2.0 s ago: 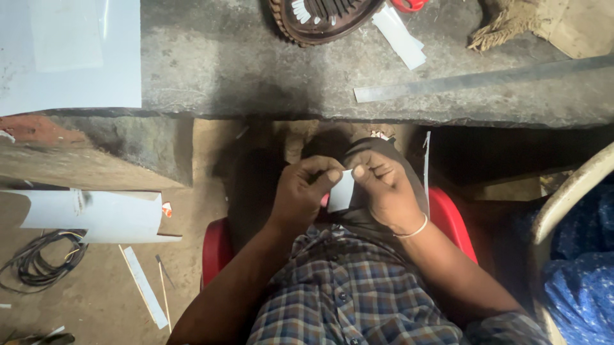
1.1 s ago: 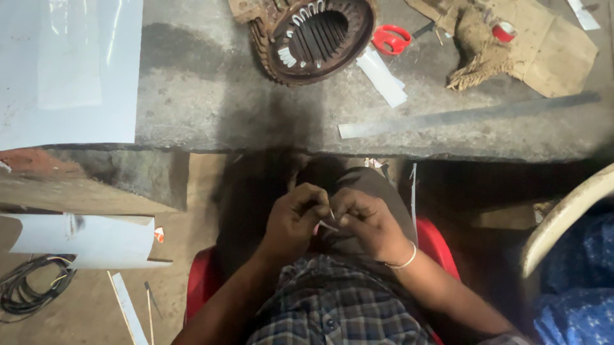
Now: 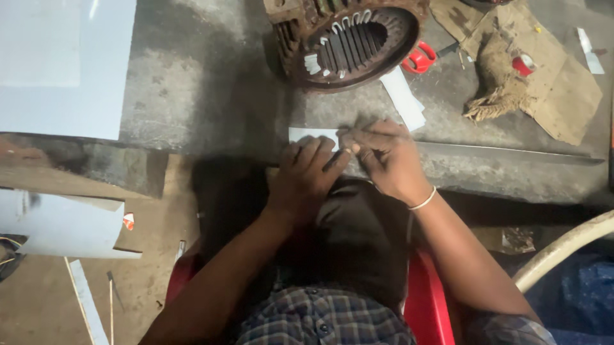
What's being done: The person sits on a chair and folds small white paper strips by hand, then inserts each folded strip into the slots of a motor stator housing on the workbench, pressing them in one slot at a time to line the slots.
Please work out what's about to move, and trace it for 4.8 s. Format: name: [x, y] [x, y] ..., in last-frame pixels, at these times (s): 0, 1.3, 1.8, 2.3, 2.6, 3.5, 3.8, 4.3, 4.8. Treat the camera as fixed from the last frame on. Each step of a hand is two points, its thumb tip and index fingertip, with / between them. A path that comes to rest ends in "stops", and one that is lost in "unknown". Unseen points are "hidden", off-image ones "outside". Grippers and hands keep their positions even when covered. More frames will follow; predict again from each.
small white paper strip: [316, 137] [320, 146] [321, 144] [323, 143] [322, 143] [328, 225] [326, 212] [361, 111] [350, 77]
long steel ruler: [472, 150] [492, 153] [479, 150] [473, 142] [470, 140] [470, 146] stops
left hand: [335, 174]/[344, 150] [322, 170]/[331, 153] [347, 185]/[352, 153] [338, 178]/[348, 153] [331, 171]/[336, 147] [326, 222]/[319, 206] [314, 220]/[313, 194] [299, 208]/[286, 165] [291, 199]/[301, 174]
right hand: [354, 148]/[347, 134] [376, 140]/[376, 130] [365, 151]/[356, 135] [355, 129]/[349, 116] [358, 148]/[347, 130] [337, 225]/[333, 214] [317, 226]/[319, 198] [348, 123]/[367, 107] [353, 84]/[364, 83]

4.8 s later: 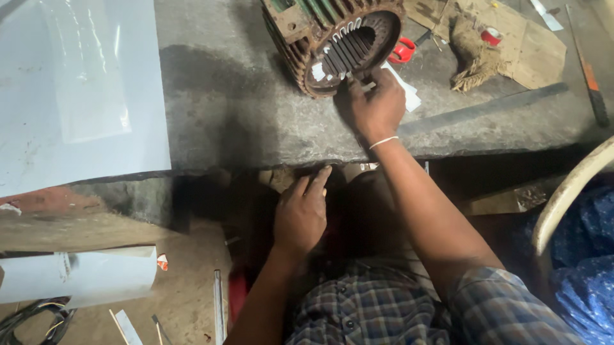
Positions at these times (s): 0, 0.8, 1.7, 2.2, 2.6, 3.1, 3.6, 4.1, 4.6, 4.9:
left hand: [323, 191]/[327, 167] [324, 195]/[328, 172] [323, 197]/[327, 175] [325, 200]/[328, 178] [325, 197]/[327, 178] [287, 159]/[289, 156] outside outside outside [265, 154]/[259, 146]
right hand: [353, 82]/[362, 79] [347, 90]/[356, 76] [353, 81]/[359, 73] [354, 77]/[358, 67] [354, 77]/[362, 71] [356, 85]/[357, 74] [356, 86]/[360, 75] [356, 86]/[361, 76] [409, 55]/[413, 50] [388, 88]/[401, 72]

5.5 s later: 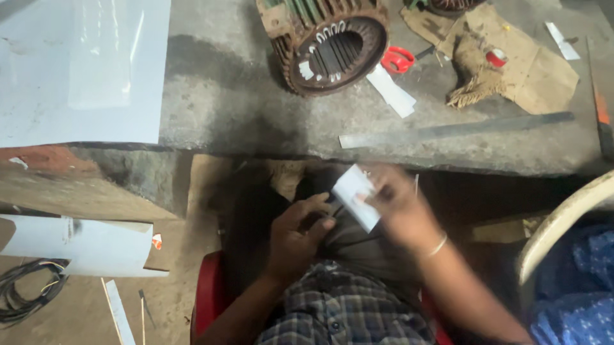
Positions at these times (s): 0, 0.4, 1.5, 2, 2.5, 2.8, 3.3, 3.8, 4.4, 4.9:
small white paper strip: [358, 197] [344, 225] [336, 245] [334, 249] [331, 235] [329, 242] [328, 245] [330, 243] [330, 239] [329, 236]
left hand: [330, 221]/[326, 206] [328, 222]/[327, 205] [332, 226]/[332, 219] [332, 226]/[332, 224] [332, 226]/[331, 222] [330, 227]/[330, 225] [330, 226]/[332, 227] [329, 225]/[331, 226] [327, 224]/[329, 225] [325, 222]/[327, 222]
right hand: [361, 195]/[376, 185] [341, 221]/[342, 198] [342, 224]/[337, 218] [339, 224]/[336, 226] [342, 222]/[342, 223] [342, 224]/[338, 227] [344, 223]/[339, 225] [343, 223]/[339, 225] [342, 220]/[336, 221] [340, 213]/[334, 212]

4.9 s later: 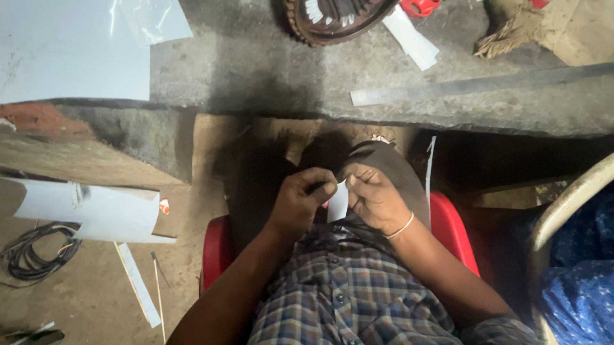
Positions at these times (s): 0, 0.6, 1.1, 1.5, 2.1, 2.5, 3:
small white paper strip: [338, 201] [346, 192] [334, 193] [319, 180] [335, 205] [343, 211] [345, 212]
left hand: [334, 186]/[336, 186] [339, 199]/[340, 197] [327, 183]/[328, 183] [299, 169]/[301, 166] [332, 184]/[333, 173] [337, 186]/[337, 179] [340, 190]/[341, 183]
right hand: [350, 178]/[344, 177] [346, 170]/[342, 178] [342, 174]/[339, 179] [335, 185]/[335, 179] [343, 186]/[346, 177] [347, 189]/[346, 186] [351, 188]/[348, 182]

